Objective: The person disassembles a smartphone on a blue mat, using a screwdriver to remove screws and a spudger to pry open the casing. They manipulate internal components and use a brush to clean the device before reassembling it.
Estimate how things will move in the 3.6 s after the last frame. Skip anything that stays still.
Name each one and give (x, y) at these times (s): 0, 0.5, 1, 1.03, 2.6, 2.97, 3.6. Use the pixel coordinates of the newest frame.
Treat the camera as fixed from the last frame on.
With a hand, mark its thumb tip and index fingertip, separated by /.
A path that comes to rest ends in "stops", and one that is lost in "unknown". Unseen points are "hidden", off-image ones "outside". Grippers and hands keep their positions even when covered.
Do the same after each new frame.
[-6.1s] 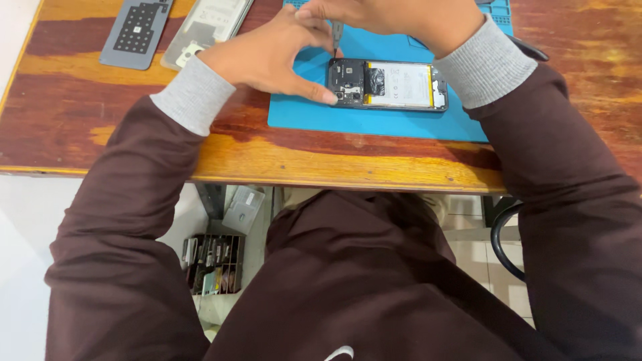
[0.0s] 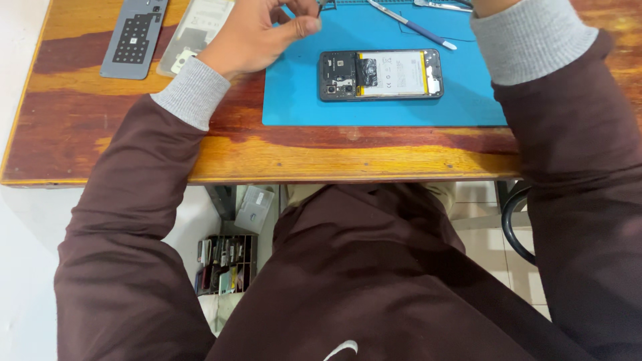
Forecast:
left hand: (321, 27)/(311, 24) (317, 8)/(324, 49) (318, 13)/(326, 49) (318, 13)/(326, 49) outside/(320, 15) outside/(321, 26) outside/(320, 21)

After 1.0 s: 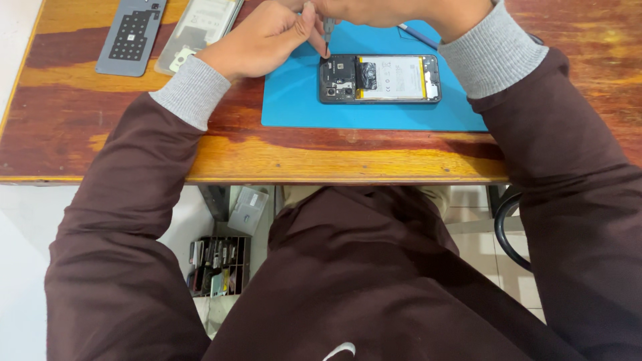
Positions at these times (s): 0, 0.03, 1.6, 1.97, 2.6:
left hand: (314, 19)/(321, 55) (314, 19)/(321, 55) outside/(316, 21) (295, 2)/(317, 32) (294, 3)/(316, 27)

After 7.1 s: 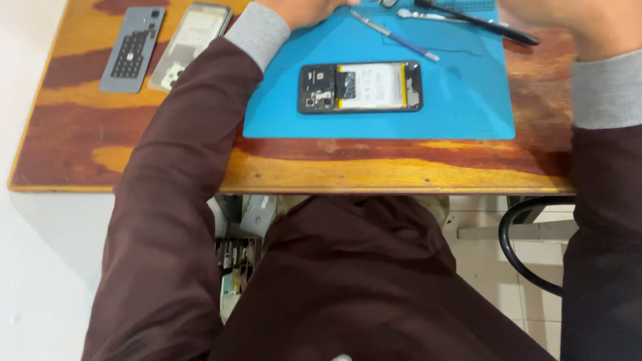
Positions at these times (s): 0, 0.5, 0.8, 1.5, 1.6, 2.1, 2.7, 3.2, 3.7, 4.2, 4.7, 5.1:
silver precision screwdriver: hidden hidden hidden outside outside outside outside outside outside (367, 7) (366, 20) outside
left hand: outside/(341, 3) outside outside outside outside outside outside outside outside/(315, 5) outside/(321, 24) (311, 0)/(321, 30) outside/(321, 12)

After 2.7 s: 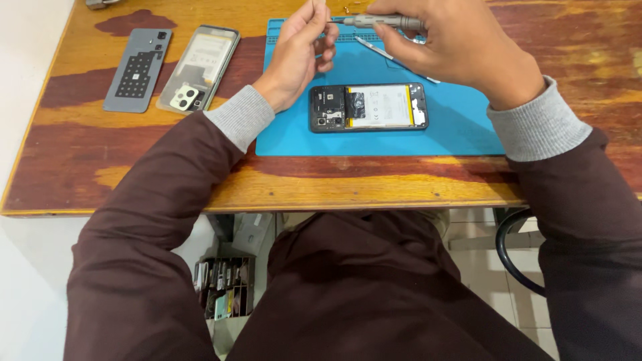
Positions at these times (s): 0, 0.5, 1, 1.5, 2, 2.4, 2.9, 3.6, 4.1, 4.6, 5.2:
silver precision screwdriver: (381, 21) (383, 23) (378, 30) (375, 39) (374, 51) (379, 31) (379, 32) (379, 33) (395, 3) (359, 36) (339, 81)
left hand: (323, 6)/(322, 29) (320, 7)/(324, 30) (318, 10)/(322, 34) (323, 26)/(327, 51) (319, 30)/(327, 57) (326, 17)/(328, 40) (325, 17)/(325, 42) (326, 17)/(329, 46) (337, 31)/(329, 53) (327, 91)/(326, 94) (322, 126)/(323, 132)
right hand: (379, 34)/(378, 12) (382, 34)/(379, 17) (378, 44)/(370, 19) (380, 56)/(371, 30) (380, 66)/(367, 39) (381, 46)/(374, 21) (376, 44)/(369, 24) (375, 48)/(372, 25) (381, 13)/outside (347, 38)/(355, 19) (330, 84)/(335, 66)

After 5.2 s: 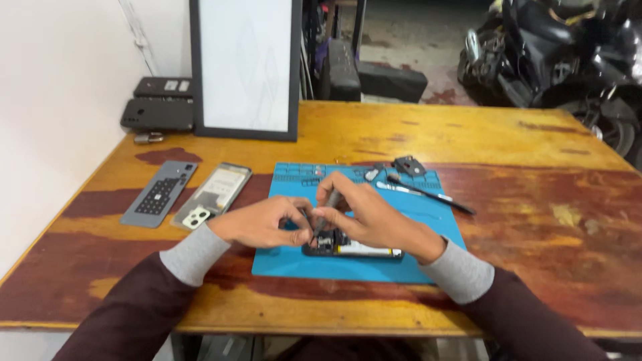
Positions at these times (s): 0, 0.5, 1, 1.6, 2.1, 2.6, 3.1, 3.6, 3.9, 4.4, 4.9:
silver precision screwdriver: (326, 212) (322, 208) (318, 221) (318, 222) (315, 223) (424, 135) (436, 126) (423, 144) (387, 164) (381, 172) (380, 171)
left hand: (309, 245)/(310, 246) (306, 239)/(306, 240) (288, 238)/(310, 214) (292, 243)/(305, 218) (301, 198)/(307, 197) (321, 176)/(324, 167) (343, 165)/(339, 161) (341, 146)/(329, 151) (327, 161)/(324, 174) (332, 160)/(334, 179) (333, 161)/(333, 177)
right hand: (318, 214)/(324, 200) (311, 214)/(314, 201) (303, 199)/(315, 212) (298, 196)/(311, 211) (292, 202)/(290, 202) (427, 120)/(416, 129) (448, 114)/(434, 126) (428, 131)/(418, 139) (388, 161)/(388, 158) (378, 171)/(381, 165) (378, 172)/(383, 166)

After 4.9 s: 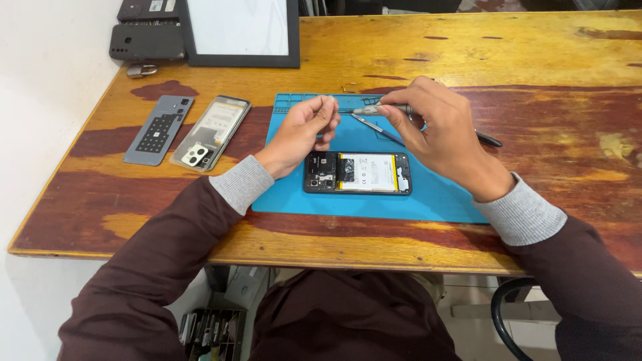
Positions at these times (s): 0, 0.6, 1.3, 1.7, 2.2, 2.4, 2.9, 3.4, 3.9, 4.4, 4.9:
silver precision screwdriver: (382, 109) (381, 111) (380, 111) (379, 110) (368, 117) (352, 134) (348, 141) (340, 170) (343, 170) (345, 171) (391, 114)
left hand: (333, 101)/(334, 119) (336, 105)/(335, 124) (337, 105)/(335, 126) (337, 106)/(337, 124) (333, 138)/(344, 156) (331, 154)/(348, 175) (331, 159)/(345, 177) (277, 89)/(306, 108) (296, 103)/(312, 119) (301, 108)/(315, 119) (334, 193)/(342, 145)
right hand: (380, 110)/(386, 102) (380, 111)/(386, 102) (378, 113)/(384, 105) (375, 112)/(383, 104) (356, 119)/(360, 99) (343, 148)/(339, 132) (341, 153)/(338, 142) (310, 151)/(318, 151) (319, 148)/(346, 149) (315, 164)/(348, 163) (390, 129)/(382, 108)

